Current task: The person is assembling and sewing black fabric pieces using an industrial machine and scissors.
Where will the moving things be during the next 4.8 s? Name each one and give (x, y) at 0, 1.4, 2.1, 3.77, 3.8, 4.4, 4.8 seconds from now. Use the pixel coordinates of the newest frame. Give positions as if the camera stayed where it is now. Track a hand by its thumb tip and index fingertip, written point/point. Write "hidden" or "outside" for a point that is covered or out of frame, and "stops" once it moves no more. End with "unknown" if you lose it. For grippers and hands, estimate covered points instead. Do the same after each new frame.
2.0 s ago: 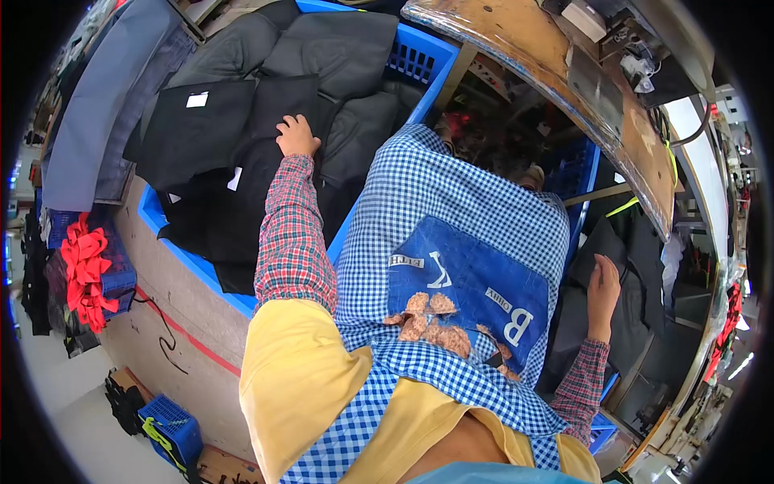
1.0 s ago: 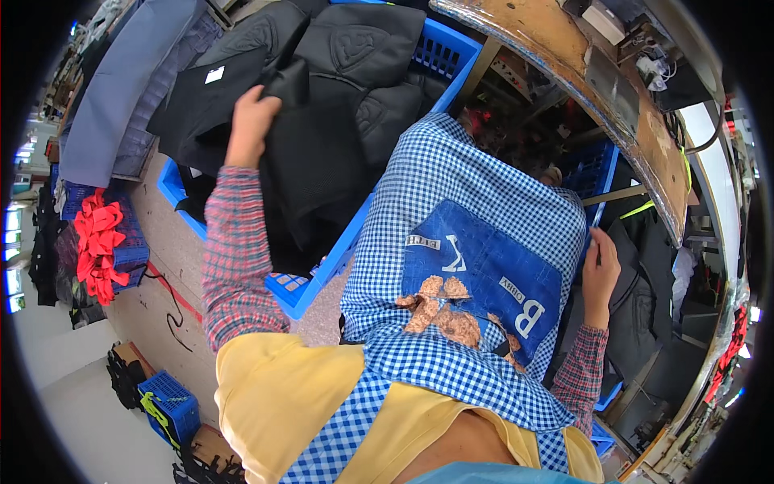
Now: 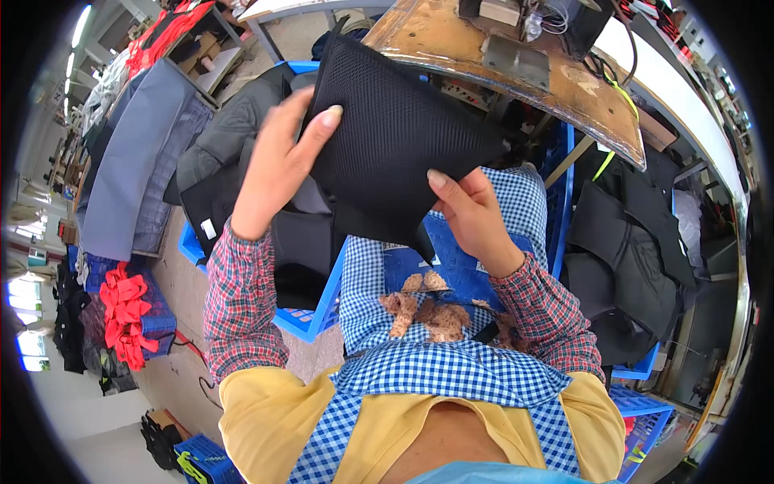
black mesh fabric panel with white label: (393, 139) (443, 66) (439, 63) (629, 217) (633, 222) (546, 295) (559, 298)
black mesh fabric panel with white label: (212, 206) (212, 206) (212, 206) (212, 206) (212, 206) (361, 283) (383, 283)
left hand: (336, 118)/(322, 95) (491, 44)/(490, 42) (492, 40)/(494, 41) (501, 168)/(519, 143) (512, 170)/(532, 150) (437, 282)/(430, 235) (482, 242)/(466, 275)
right hand: (436, 180)/(425, 159) (527, 46)/(523, 52) (524, 40)/(526, 46) (713, 181)/(704, 145) (727, 189)/(716, 152) (535, 270)/(549, 248) (540, 263)/(552, 242)

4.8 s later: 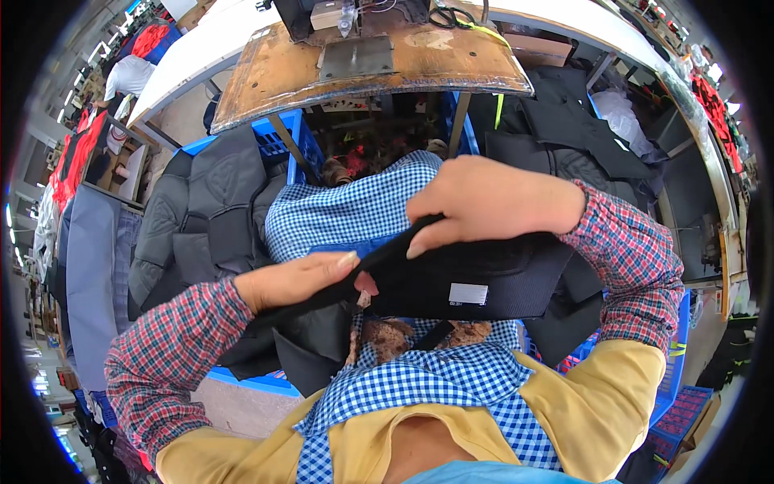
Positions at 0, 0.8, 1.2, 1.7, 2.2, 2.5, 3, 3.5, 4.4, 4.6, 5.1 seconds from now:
black mesh fabric panel with white label: (472, 272) (440, 146) (429, 122) (422, 108) (420, 104) (423, 105) (540, 116) (580, 170) stops
black mesh fabric panel with white label: (302, 327) (263, 176) (283, 119) (287, 109) (295, 102) (293, 101) (281, 106) (312, 174) (470, 290) (483, 279) (474, 220)
black mesh fabric panel with white label: hidden hidden hidden hidden hidden hidden hidden hidden (378, 239) (379, 243) (301, 199)
left hand: (357, 258)/(367, 291) (321, 60)/(308, 67) (324, 41)/(315, 51) (325, 33)/(320, 44) (326, 26)/(315, 39) (322, 28)/(315, 37) (312, 28)/(306, 36) (344, 47)/(325, 49) (488, 150)/(454, 157) (492, 159)/(459, 161) (354, 134)/(338, 122)
right hand: (419, 254)/(432, 224) (395, 49)/(405, 49) (388, 29)/(404, 37) (385, 21)/(407, 31) (387, 14)/(405, 26) (391, 12)/(406, 20) (564, 19)/(569, 27) (449, 66)/(421, 72) (497, 229)/(496, 230) (512, 168)/(513, 125) (422, 135)/(414, 114)

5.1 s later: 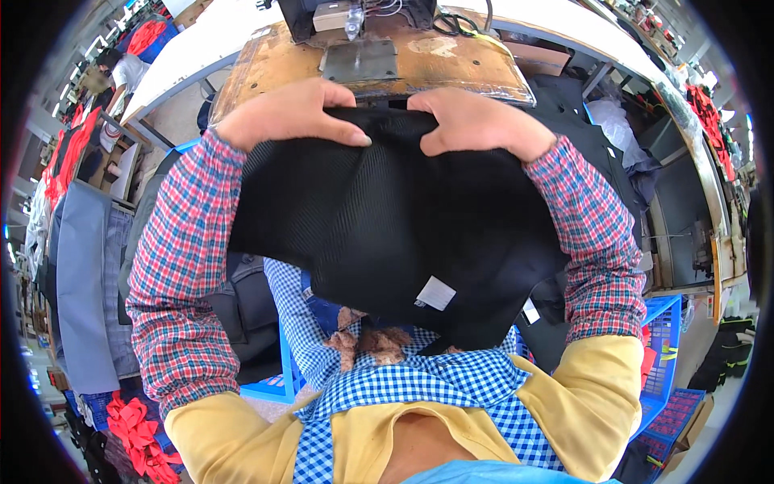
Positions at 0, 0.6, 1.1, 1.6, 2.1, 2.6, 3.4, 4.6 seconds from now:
black mesh fabric panel with white label: (478, 230) (437, 150) (431, 130) (428, 127) (425, 130) (561, 163) (560, 255) hidden
black mesh fabric panel with white label: (302, 206) (287, 123) (294, 110) (294, 109) (288, 112) (293, 116) (319, 199) (440, 105)
left hand: (360, 140)/(342, 127) (339, 71)/(334, 67) (340, 54)/(338, 53) (339, 51)/(336, 45) (327, 50)/(326, 43) (329, 52)/(333, 46) (297, 149)/(309, 136) (374, 81)/(370, 50)
right hand: (427, 144)/(419, 122) (398, 77)/(392, 70) (393, 56)/(383, 46) (392, 51)/(385, 38) (402, 50)/(393, 42) (574, 90)/(562, 78) (559, 99)/(542, 79) (384, 27)/(390, 16)

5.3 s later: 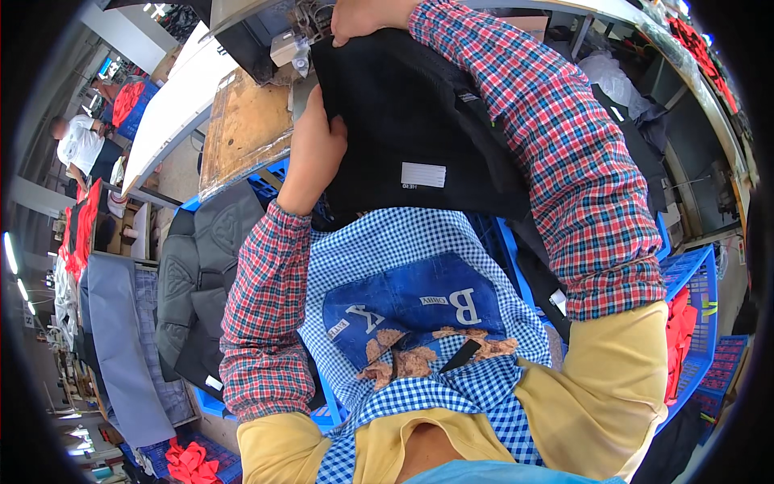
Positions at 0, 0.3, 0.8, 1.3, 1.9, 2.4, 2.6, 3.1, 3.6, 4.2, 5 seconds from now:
black mesh fabric panel with white label: (411, 127) (413, 133) (584, 155) (557, 186) (529, 140) stops
black embossed padded fabric panel: hidden hidden (231, 231) (231, 231) (231, 231) (231, 240) (216, 251) (216, 328) (234, 323) (220, 305) (187, 293)
left hand: (336, 115)/(320, 81) (336, 121)/(321, 87) (379, 176)/(358, 131) (284, 256)/(264, 239) (272, 324)/(254, 325) (244, 287)/(245, 288) (222, 290)/(221, 289) (214, 334)/(210, 321) (201, 333)/(167, 327) (153, 316)/(153, 308) (107, 323)/(96, 324)
right hand: (332, 51)/(338, 36) (328, 61)/(334, 44) (607, 20)/(614, 21) (551, 167)/(577, 145) (521, 126)/(526, 111) (490, 184)/(475, 169) (371, 228)/(351, 202) (234, 277)/(221, 265) (207, 270)/(231, 269) (217, 259)/(216, 245) (221, 266)/(211, 251)

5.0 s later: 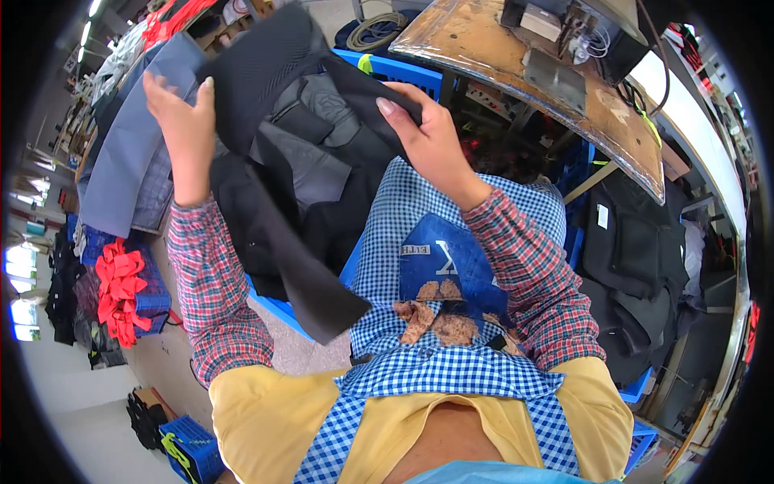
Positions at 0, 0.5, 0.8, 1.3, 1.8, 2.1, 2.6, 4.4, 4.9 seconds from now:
black embossed padded fabric panel: (296, 109) (419, 148) (458, 136) (488, 130) (486, 128) (484, 126) (482, 127) (636, 336) (621, 195)
black embossed padded fabric panel: hidden hidden hidden hidden hidden hidden hidden (488, 301) (455, 189)
left hand: (199, 60)/(179, 56) (430, 11)/(425, 9) (498, 5)/outside (533, 24)/(524, 9) (535, 23)/(526, 10) (534, 22)/(525, 8) (534, 20)/(525, 7) (563, 258)/(534, 221) (524, 97)/(523, 90)
right hand: (389, 113)/(386, 93) (463, 65)/(452, 63) (512, 49)/(502, 46) (541, 54)/(534, 52) (541, 56)/(535, 55) (540, 59)/(534, 56) (536, 60)/(530, 57) (584, 254)/(591, 232) (604, 113)/(609, 126)

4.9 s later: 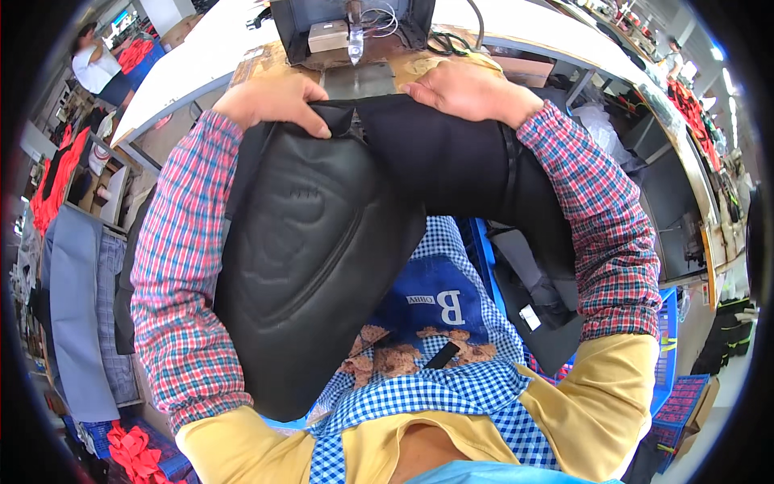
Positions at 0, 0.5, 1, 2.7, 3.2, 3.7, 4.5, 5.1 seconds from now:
black embossed padded fabric panel: (466, 157) (457, 112) (454, 100) hidden (563, 152) stops
black embossed padded fabric panel: (314, 254) (339, 203) (338, 193) (312, 362) (362, 274) (329, 241) (301, 139) (330, 122)
left hand: (325, 133)/(326, 124) (331, 92)/(333, 87) (328, 81)/(332, 78) (351, 333)/(348, 306) (398, 370)/(411, 354) (339, 211)/(334, 187) (327, 82)/(308, 87) (343, 66)/(319, 75)
right hand: (409, 90)/(427, 95) (404, 59)/(416, 65) (401, 40)/(420, 54) unknown

